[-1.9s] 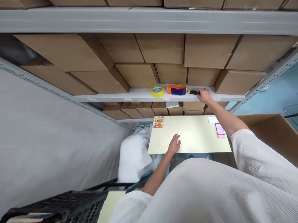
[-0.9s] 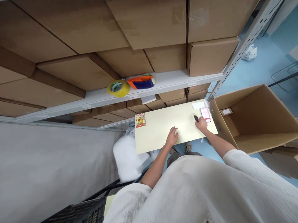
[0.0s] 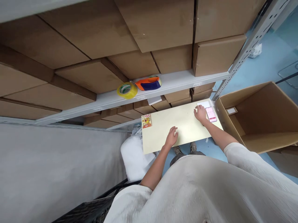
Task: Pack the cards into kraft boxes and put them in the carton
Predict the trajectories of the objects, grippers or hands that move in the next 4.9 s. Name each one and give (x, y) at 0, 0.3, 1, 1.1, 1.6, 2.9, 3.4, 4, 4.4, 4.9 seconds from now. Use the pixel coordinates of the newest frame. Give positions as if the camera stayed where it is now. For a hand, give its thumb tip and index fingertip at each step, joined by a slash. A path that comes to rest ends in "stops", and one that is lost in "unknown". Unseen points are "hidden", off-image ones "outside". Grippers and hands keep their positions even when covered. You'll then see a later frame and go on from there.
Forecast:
orange and blue tape dispenser: (149, 84) (149, 84) (147, 84) (149, 85) (182, 106) (194, 117) (195, 119) (195, 119) (195, 119) hidden
left hand: (177, 132)/(178, 128) (170, 132)/(172, 127) (162, 133)/(164, 129) (163, 133)/(165, 128) (173, 133)/(176, 129) (176, 133)/(177, 129) (162, 146)/(162, 141) (138, 167)/(137, 161) (125, 173)/(125, 168) (125, 166)/(124, 163)
right hand: (195, 110)/(195, 109) (170, 96)/(168, 91) (153, 89)/(152, 86) (156, 91)/(154, 88) (183, 113)/(183, 112) (189, 122)/(190, 122) (172, 129)/(173, 130) (143, 149)/(144, 149) (125, 158)/(127, 158) (123, 148)/(124, 149)

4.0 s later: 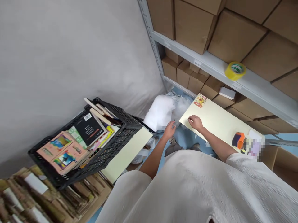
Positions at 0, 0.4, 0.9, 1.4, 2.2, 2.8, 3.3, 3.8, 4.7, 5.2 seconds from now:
thin white foam wrapping sheet: hidden hidden hidden hidden hidden (165, 110) (167, 107) (166, 107) (152, 106) (150, 103)
left hand: (175, 126)/(176, 122) (162, 120)/(163, 116) (159, 114)/(159, 111) (161, 113)/(161, 111) (160, 113)/(159, 113) (162, 110)/(161, 106) (164, 110)/(164, 106) (162, 116)/(162, 114) (144, 104)/(141, 102) (143, 104)/(138, 103)
right hand: (189, 119)/(188, 120) (172, 111)/(172, 113) (169, 102)/(168, 103) (170, 102)/(169, 103) (168, 107)/(167, 108) (164, 104)/(164, 105) (165, 99)/(167, 99) (167, 102)/(169, 102) (159, 108)/(160, 109) (161, 108)/(161, 108)

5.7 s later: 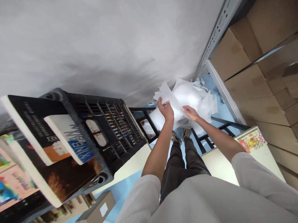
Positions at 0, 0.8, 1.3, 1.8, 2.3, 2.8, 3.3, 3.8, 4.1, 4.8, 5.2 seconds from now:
colorful card pack: (251, 141) (251, 141) (251, 141) (251, 141) (251, 141) (251, 141) (251, 141) (249, 140) (248, 140) (251, 173) (253, 195)
thin white foam wrapping sheet: (173, 104) (191, 111) (260, 169) (256, 188) (253, 194) (250, 190) stops
left hand: (167, 102)/(159, 96) (173, 113)/(170, 102) (218, 150)/(225, 142) (224, 171)/(228, 164) (228, 183)/(234, 174) (218, 176)/(224, 169) (224, 166)/(232, 158) (220, 163)/(233, 154) (220, 163)/(232, 154) (221, 164)/(232, 154) (232, 176)/(240, 170)
right hand: (182, 109)/(181, 108) (210, 119)/(205, 116) (261, 179)/(254, 169) (250, 202)/(245, 192) (242, 197)/(243, 186) (234, 194)/(235, 185) (245, 169)/(244, 163) (243, 144)/(246, 146) (241, 144)/(246, 145) unknown

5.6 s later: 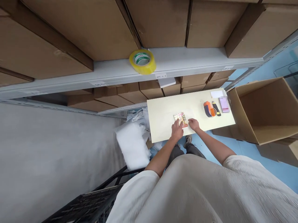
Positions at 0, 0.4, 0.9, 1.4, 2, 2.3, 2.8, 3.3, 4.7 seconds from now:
colorful card pack: (181, 120) (180, 120) (179, 119) (178, 119) (178, 119) (178, 119) (173, 122) (167, 123) (180, 115)
thin white foam wrapping sheet: (175, 123) (180, 122) (176, 121) (172, 121) (170, 122) (169, 122) (165, 123) (164, 124) (179, 115)
left hand: (182, 130)/(182, 121) (184, 130)/(187, 122) (178, 127)/(179, 120) (175, 127)/(175, 120) (177, 128)/(178, 121) (177, 129)/(177, 121) (174, 122)/(173, 122) (163, 126)/(163, 124) (184, 121)/(186, 118)
right hand: (190, 122)/(188, 120) (192, 120)/(194, 119) (186, 122)/(185, 121) (182, 126)/(179, 124) (186, 123)/(184, 120) (183, 123)/(184, 121) (176, 115)/(175, 122) (170, 123)/(170, 123) (209, 111)/(207, 110)

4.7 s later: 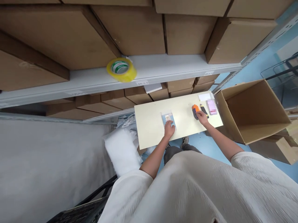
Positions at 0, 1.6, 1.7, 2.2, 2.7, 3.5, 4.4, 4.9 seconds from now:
black and yellow utility knife: (204, 111) hidden (187, 112) (164, 124) (158, 121) (161, 134) (171, 125) (189, 116)
left hand: (173, 126)/(174, 122) (177, 129)/(179, 125) (173, 131)/(175, 127) (151, 139)/(154, 136) (149, 139)/(150, 132) (149, 140)/(150, 133) (150, 142)/(150, 133) (163, 132)/(162, 126)

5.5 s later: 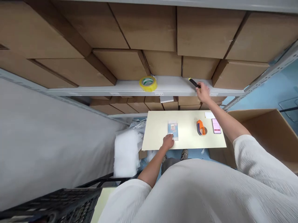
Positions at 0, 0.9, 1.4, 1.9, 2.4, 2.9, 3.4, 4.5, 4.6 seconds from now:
colorful card pack: (173, 131) (173, 131) (172, 131) (172, 130) (160, 127) (150, 120) (148, 120) (150, 124) (150, 124)
thin white foam wrapping sheet: (172, 130) (172, 130) (171, 131) (170, 130) (159, 127) (149, 120) (147, 120) (149, 125) (149, 125)
left hand: (172, 140)/(174, 135) (166, 138)/(167, 134) (167, 134)/(166, 129) (168, 133)/(168, 130) (159, 130)/(160, 126) (151, 124)/(151, 120) (150, 126)/(150, 121) (156, 148)/(154, 142) (151, 156)/(148, 149)
right hand: (196, 88)/(195, 83) (183, 111)/(180, 109) (178, 134)/(178, 131) (177, 134)/(178, 131) (164, 130)/(164, 130) (154, 123)/(155, 122) (157, 124)/(157, 123) (164, 140)/(163, 139) (158, 146)/(157, 145)

